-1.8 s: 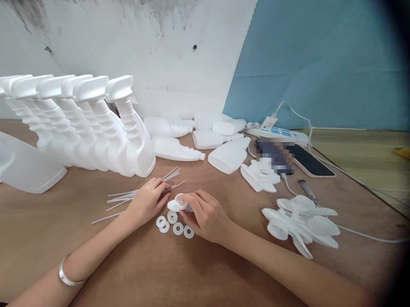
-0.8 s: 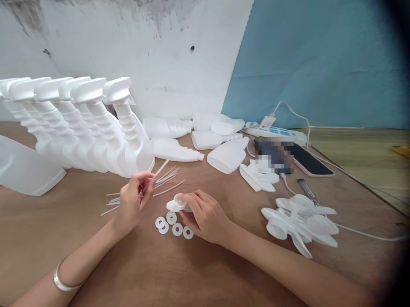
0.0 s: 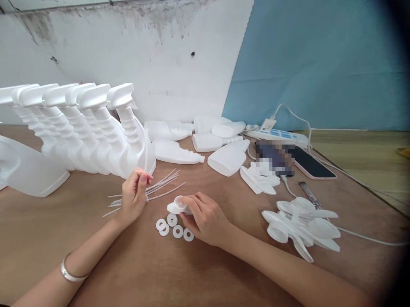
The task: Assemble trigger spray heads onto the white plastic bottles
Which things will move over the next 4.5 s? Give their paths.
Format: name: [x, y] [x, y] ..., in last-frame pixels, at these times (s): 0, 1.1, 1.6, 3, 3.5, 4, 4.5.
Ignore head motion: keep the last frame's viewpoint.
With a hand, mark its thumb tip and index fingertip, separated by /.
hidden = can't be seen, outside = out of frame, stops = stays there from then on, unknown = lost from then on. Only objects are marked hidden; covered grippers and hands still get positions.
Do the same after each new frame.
thin white dip tube: [145, 162] [135, 177] [138, 177] [199, 158] [159, 149] [170, 150] [186, 148]
left hand: [144, 174]/[149, 181] [145, 185]/[156, 190] [151, 187]/[159, 193] [182, 203]/[178, 207] [182, 199]/[175, 209] [184, 203]/[176, 210] [186, 211]/[183, 200]

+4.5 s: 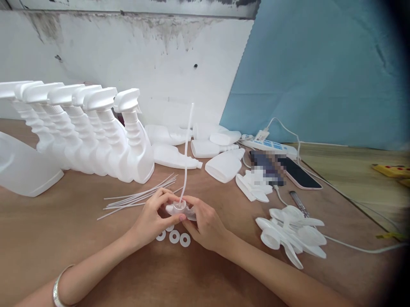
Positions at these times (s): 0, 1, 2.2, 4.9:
white trigger spray head: [180, 210] [173, 204] [170, 205] [157, 198]
thin white dip tube: [187, 153] [205, 152] [205, 155] hidden
white plastic bottle: [172, 158] [163, 156] [340, 2] [224, 186]
left hand: [184, 216]/[181, 205] [173, 206]/[174, 198] [172, 204]/[174, 198] [170, 199]/[169, 191]
right hand: [184, 216]/[182, 201] [177, 172]/[179, 152] [335, 41]/[291, 50] unknown

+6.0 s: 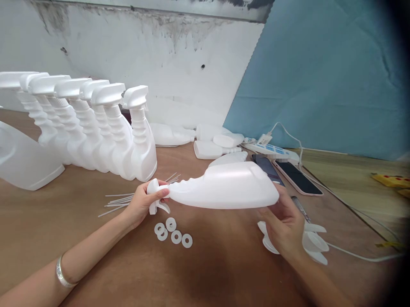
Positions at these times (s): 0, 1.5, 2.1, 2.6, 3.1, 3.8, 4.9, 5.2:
white trigger spray head: [156, 195] [160, 195] [147, 189] [133, 185] hidden [283, 177] [210, 183] hidden
white plastic bottle: [227, 188] [256, 227] [246, 215] [232, 207] [212, 201] [225, 237] [214, 218] [72, 170]
left hand: [170, 190]/[168, 188] [174, 192]/[173, 184] [171, 195]/[164, 173] [167, 199]/[156, 177] [214, 141]/[204, 112] [318, 197]/[276, 192] [230, 221]/[215, 200] [87, 173]/[40, 154]

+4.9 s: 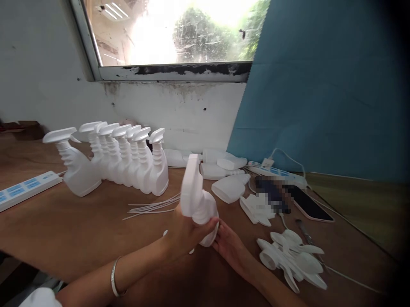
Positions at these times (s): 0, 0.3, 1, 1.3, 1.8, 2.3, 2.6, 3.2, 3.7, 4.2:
white trigger spray head: [192, 185] [92, 133] [62, 140] [71, 139] [76, 140] hidden hidden hidden hidden hidden
white plastic bottle: [206, 220] [122, 179] [85, 178] [91, 175] [118, 180] stops
white trigger spray head: [277, 260] [277, 260] [277, 260] [277, 260] [277, 260] [265, 246] [217, 229] [201, 213] [193, 221] [192, 220]
white ring washer: [177, 232] [177, 232] [177, 232] [177, 232] [177, 232] [177, 232] [177, 232] [186, 228] [187, 226] [189, 226]
left hand: [214, 219]/[206, 205] [130, 181]/[110, 169] [90, 174]/[73, 172] [97, 169]/[77, 166] [137, 204]/[140, 193] [183, 249]/[193, 218] [191, 246]/[199, 218] [185, 224]/[186, 224] [187, 219]/[186, 219] [188, 229]/[188, 222]
right hand: [220, 224]/[207, 215] [217, 225]/[207, 217] [215, 224]/[208, 216] [215, 224]/[208, 216] [212, 235]/[208, 224] [281, 281]/[247, 251] [222, 243]/[210, 230] [199, 221]/[200, 209] [189, 230]/[187, 219] [191, 231]/[191, 219]

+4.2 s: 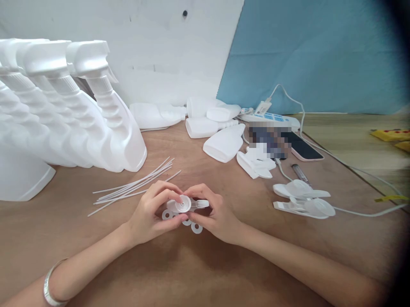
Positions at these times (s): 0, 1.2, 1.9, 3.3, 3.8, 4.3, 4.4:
left hand: [184, 214]/[183, 204] [182, 213]/[184, 207] [181, 214]/[183, 207] [181, 213]/[182, 207] [181, 216]/[183, 209] [181, 216]/[182, 213] [182, 214]/[182, 213]
right hand: [188, 214]/[186, 198] [190, 216]/[180, 207] [188, 217]/[181, 207] [188, 219]/[187, 206] [186, 220]/[186, 205] [186, 218]/[187, 202] [186, 218]/[187, 201]

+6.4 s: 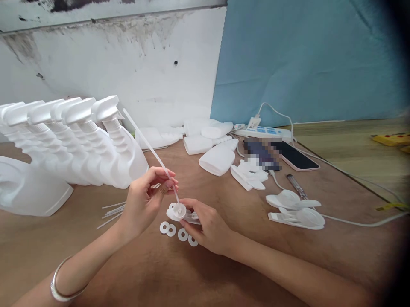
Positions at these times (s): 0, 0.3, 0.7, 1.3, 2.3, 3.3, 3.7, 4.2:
thin white dip tube: [154, 153] [154, 153] [153, 153] [155, 154] [160, 156] [164, 155] [148, 162] [162, 163]
left hand: [171, 181]/[173, 179] [170, 182]/[172, 181] [171, 183]/[172, 183] [172, 187]/[175, 187] [175, 191]/[177, 191] [181, 207]/[180, 207] [179, 206]/[172, 209] [178, 212]/[182, 204]

